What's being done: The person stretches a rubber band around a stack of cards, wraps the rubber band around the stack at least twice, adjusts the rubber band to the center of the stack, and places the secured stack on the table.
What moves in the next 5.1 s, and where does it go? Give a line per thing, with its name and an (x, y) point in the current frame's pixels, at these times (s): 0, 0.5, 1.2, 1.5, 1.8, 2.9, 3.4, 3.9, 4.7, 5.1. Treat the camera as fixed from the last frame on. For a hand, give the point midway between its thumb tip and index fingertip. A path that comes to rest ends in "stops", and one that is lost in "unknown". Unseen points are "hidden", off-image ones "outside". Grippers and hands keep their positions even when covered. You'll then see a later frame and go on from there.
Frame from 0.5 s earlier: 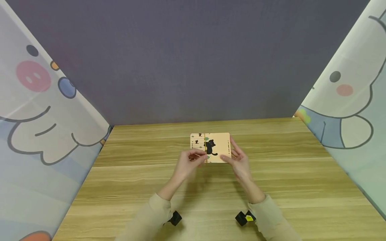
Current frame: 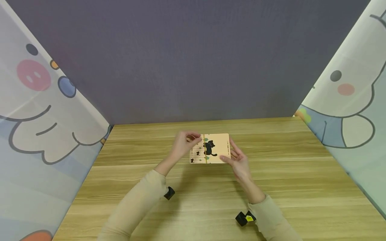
left hand: (201, 139) (201, 133) (205, 138) (207, 139) (205, 135) (207, 137) (207, 139) (207, 137) (199, 135) (198, 146)

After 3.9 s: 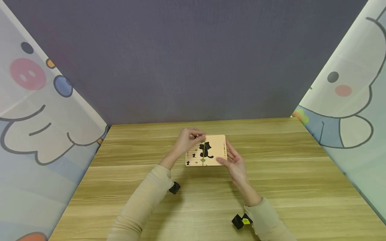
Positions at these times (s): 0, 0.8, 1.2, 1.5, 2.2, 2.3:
left hand: (206, 137) (198, 135) (196, 147) (198, 155) (201, 164) (201, 163)

